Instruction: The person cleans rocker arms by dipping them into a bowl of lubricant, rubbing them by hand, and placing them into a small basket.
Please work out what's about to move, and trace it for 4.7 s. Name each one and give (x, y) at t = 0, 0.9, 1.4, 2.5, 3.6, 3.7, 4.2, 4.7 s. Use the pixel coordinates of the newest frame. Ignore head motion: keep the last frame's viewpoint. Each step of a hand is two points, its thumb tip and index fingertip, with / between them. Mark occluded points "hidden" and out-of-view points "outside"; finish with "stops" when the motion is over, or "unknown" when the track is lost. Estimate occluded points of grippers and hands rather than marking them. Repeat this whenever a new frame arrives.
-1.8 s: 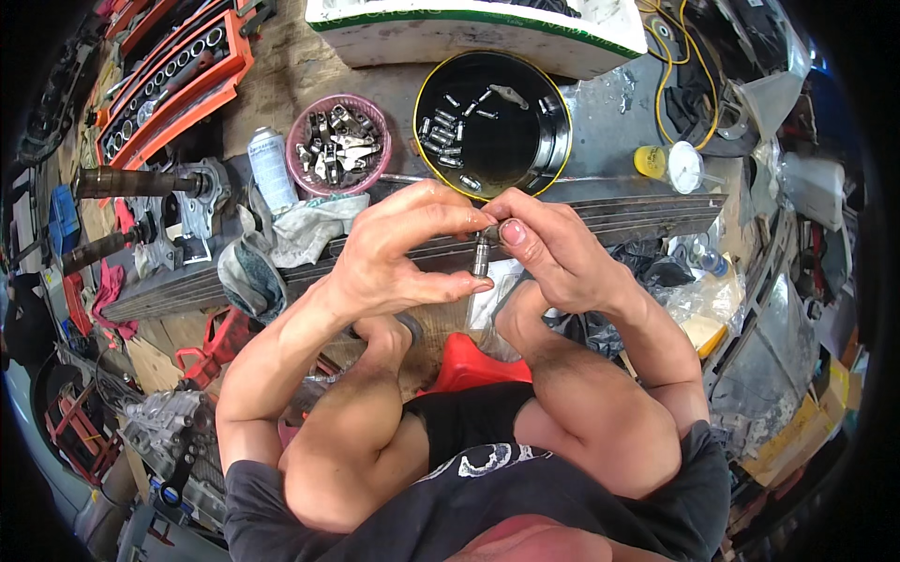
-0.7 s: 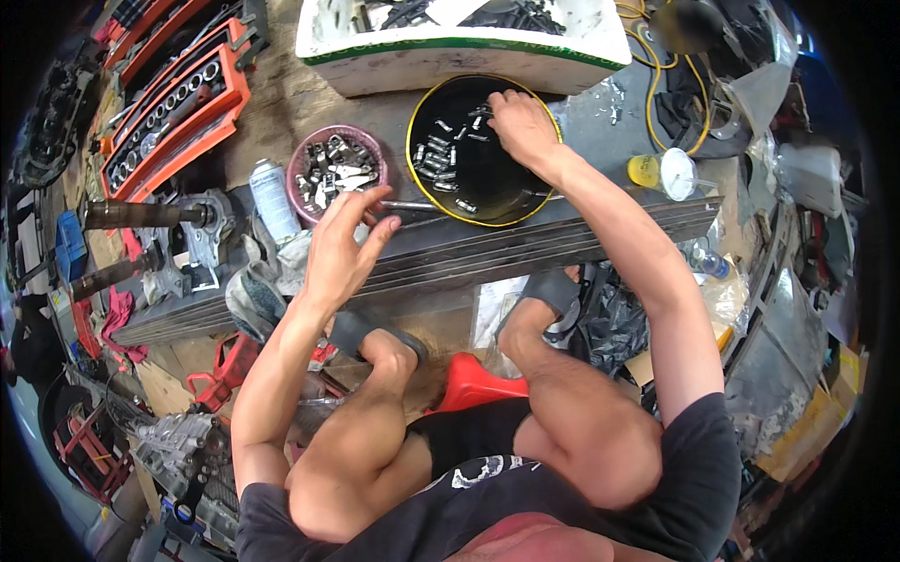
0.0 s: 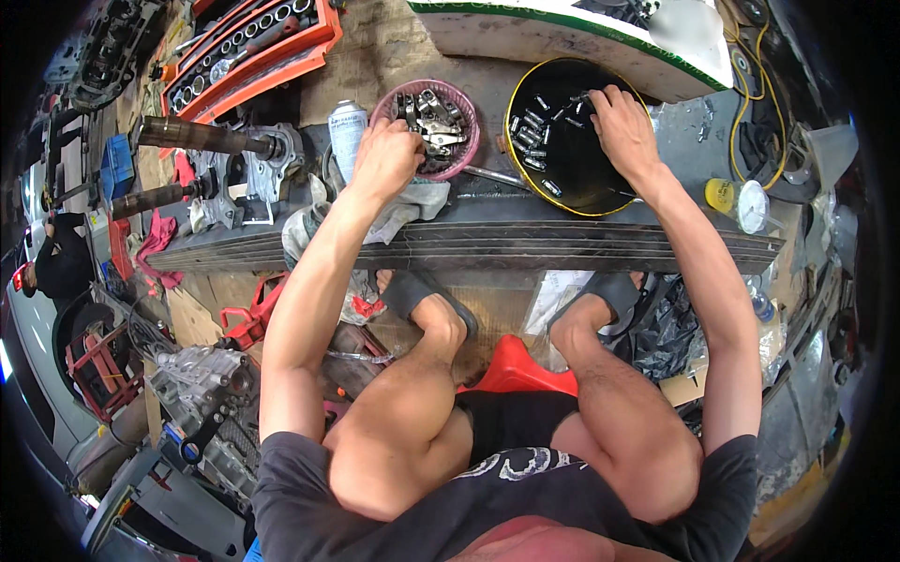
metal rocker arm with attached lifter: (579, 101) (584, 104) hidden hidden (596, 110) stops
cylindrical steel hydraulic lifter: hidden hidden hidden (570, 133) (587, 140) (581, 142) (585, 146) (589, 144)
left hand: (419, 156)/(416, 147) (433, 152)/(430, 144) (439, 139)/(431, 132) (440, 143)/(432, 134) (432, 167)/(430, 158) stops
right hand: (601, 115)/(597, 97) (580, 132)/(585, 119) (581, 133)/(588, 125) (569, 144)/(569, 120) (571, 150)/(569, 135) (571, 157)/(569, 134) (572, 163)/(583, 143) (574, 163)/(579, 122)

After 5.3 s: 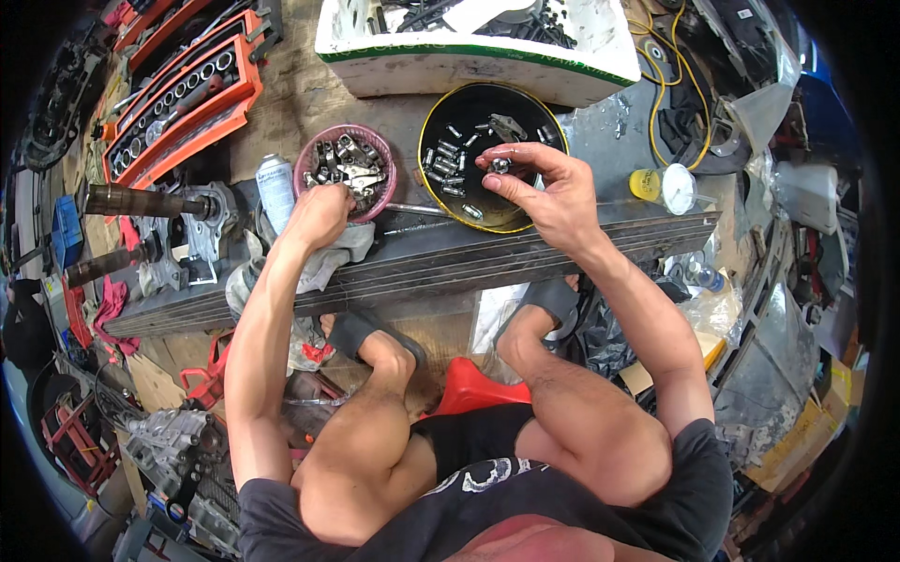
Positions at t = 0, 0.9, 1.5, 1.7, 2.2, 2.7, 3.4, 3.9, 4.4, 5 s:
cylindrical steel hydraulic lifter: (499, 166) (502, 173) (492, 170) (493, 180) (486, 184) (495, 183) (519, 185) (521, 182) (503, 205) (491, 213)
metal roller rocker arm: hidden hidden (355, 142) (388, 162) (436, 195) (457, 193) (469, 201) (459, 195) (466, 210) (467, 216)
left hand: (349, 203)/(341, 203) (365, 188)/(363, 178) (327, 141)/(344, 124) (371, 160)/(401, 129) (423, 195)/(443, 155) (449, 214)/(453, 166) (455, 225)/(456, 178) (446, 226)/(441, 174) (459, 237)/(456, 187) (457, 243)/(465, 187)
right hand: (489, 181)/(488, 156) (497, 191)/(485, 165) (490, 190)/(480, 170) (487, 198)/(481, 174) (482, 207)/(478, 176) (489, 202)/(489, 171) (506, 204)/(494, 168) (514, 199)/(492, 176) (494, 225)/(496, 191) (490, 233)/(491, 199)

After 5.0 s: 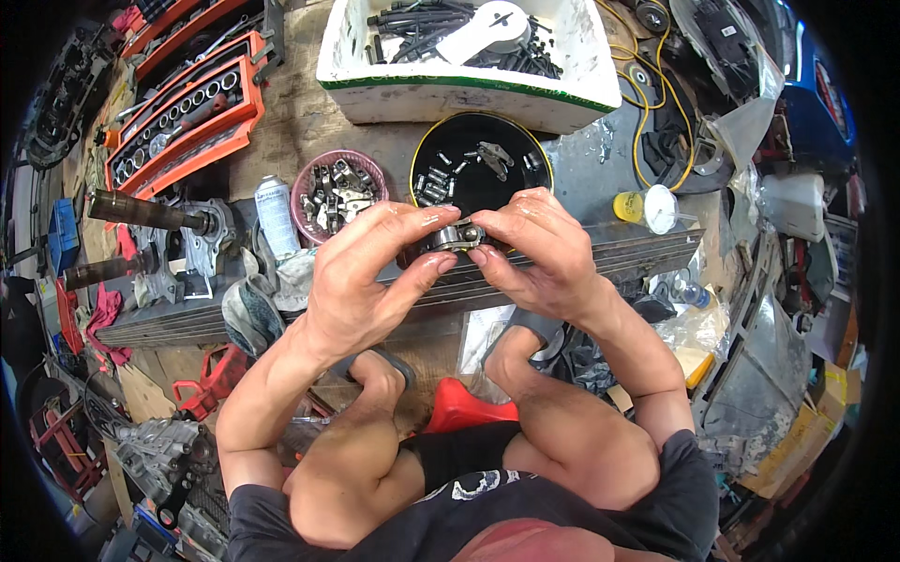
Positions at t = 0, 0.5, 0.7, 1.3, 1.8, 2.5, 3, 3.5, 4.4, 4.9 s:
cylindrical steel hydraulic lifter: (475, 235) (468, 220) (470, 218) (470, 210) (470, 214) (472, 224) (469, 216) (469, 218) (479, 222) (485, 224)
metal roller rocker arm: (453, 237) (442, 215) (439, 214) (448, 215) (449, 219) (450, 230) stops
left hand: (444, 263)/(450, 211) (431, 226)/(439, 200) (427, 221)/(439, 204) (443, 226)/(441, 199) (451, 240)/(440, 205) (447, 246)/(447, 214) (448, 245)/(449, 214) (449, 254)/(444, 206) (448, 252)/(457, 200) (433, 235)/(447, 215)
right hand: (475, 254)/(475, 221) (466, 233)/(473, 212) (468, 229)/(473, 211) (471, 224)/(478, 207) (468, 226)/(477, 210) (478, 235)/(483, 217) (476, 231)/(482, 215) (466, 235)/(478, 218) (469, 237)/(478, 205) (475, 241)/(478, 204)

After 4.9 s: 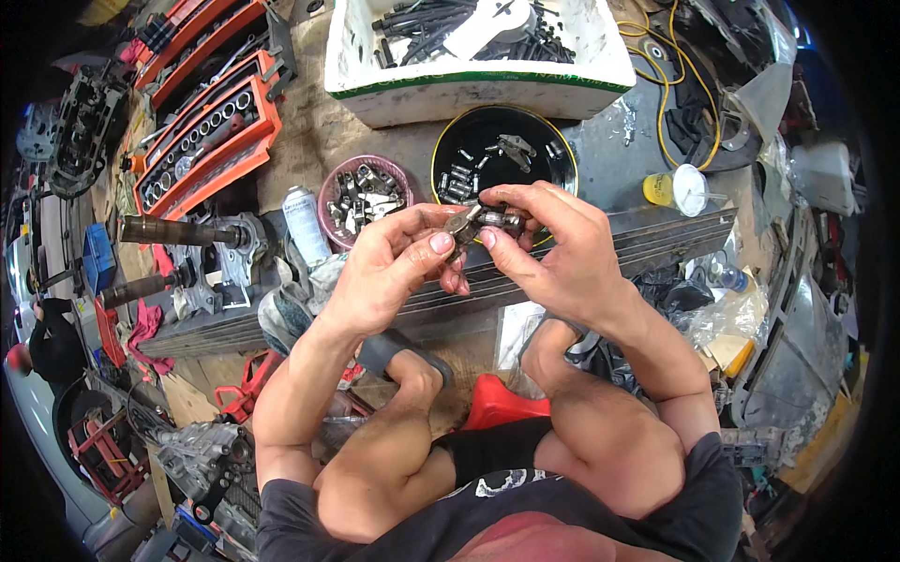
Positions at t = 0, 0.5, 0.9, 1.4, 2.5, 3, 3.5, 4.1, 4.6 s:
cylindrical steel hydraulic lifter: (499, 221) (512, 221) (505, 226) (500, 231) (481, 214) (468, 212) (464, 208) (461, 204) (474, 219)
metal roller rocker arm: (463, 228) (472, 232) (467, 231) (473, 234) (455, 214) (446, 207) (433, 237) (444, 235) (449, 250)
left hand: (447, 236)/(463, 213) (458, 250)/(474, 220) (463, 259)/(464, 201) (454, 258)/(457, 217) (450, 231)/(456, 206) (445, 224)/(450, 200) (440, 223)/(443, 216) (433, 214)/(456, 231) (439, 224)/(462, 248)
right hand: (490, 238)/(491, 201) (495, 236)/(497, 201) (492, 239)/(500, 201) (496, 249)/(501, 219) (496, 227)/(480, 199) (489, 213)/(470, 209) (508, 194)/(489, 216) (485, 221)/(477, 196) (483, 230)/(474, 195)

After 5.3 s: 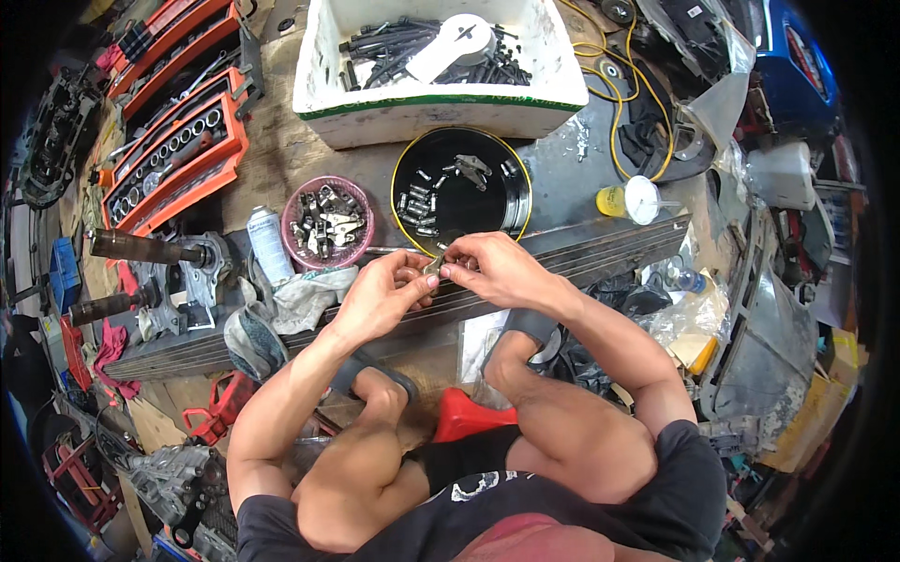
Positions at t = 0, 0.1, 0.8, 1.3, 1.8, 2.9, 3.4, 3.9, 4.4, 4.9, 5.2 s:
metal roller rocker arm: hidden hidden hidden hidden hidden (332, 215) (350, 204) (358, 207) (362, 221) (374, 227) (384, 233)
left hand: (433, 277)/(427, 269) (429, 274)/(423, 263) (360, 255)/(354, 248) (316, 247)/(312, 236) (335, 248)/(338, 239) (334, 220)/(331, 213) (339, 210)/(344, 190) (339, 214)/(362, 181) (352, 238)/(352, 176) (374, 246)/(379, 202) (382, 250)/(389, 204)
right hand: (446, 270)/(450, 260) (457, 253)/(463, 246) (501, 220)/(501, 219) (481, 224)/(482, 214) (442, 226)/(440, 222) (437, 222)/(425, 204) (443, 226)/(429, 209) (444, 224)/(434, 214) (436, 238)/(423, 218) (436, 236)/(425, 215) (441, 237)/(429, 213)

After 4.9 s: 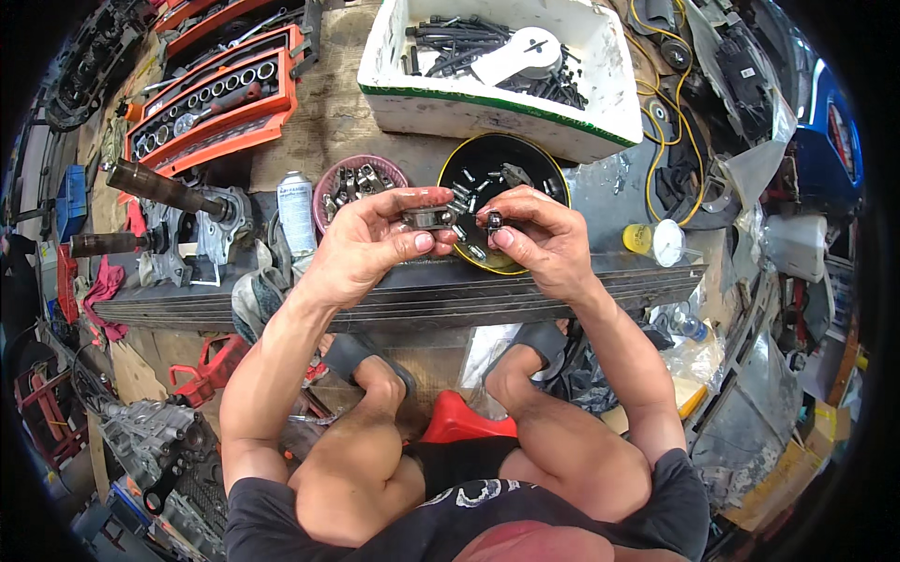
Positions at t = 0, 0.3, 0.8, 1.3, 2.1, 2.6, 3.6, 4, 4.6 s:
metal roller rocker arm: (430, 218) (441, 226) (448, 237) (446, 241) (453, 243) (449, 238) (459, 230) stops
left hand: (430, 237)/(438, 194) (439, 243)/(449, 198) (445, 263)/(434, 218) (448, 276)/(430, 230) (454, 269)/(455, 224) (456, 268)/(454, 223) (444, 241)/(467, 211) (436, 232)/(466, 220) (439, 229)/(468, 219)

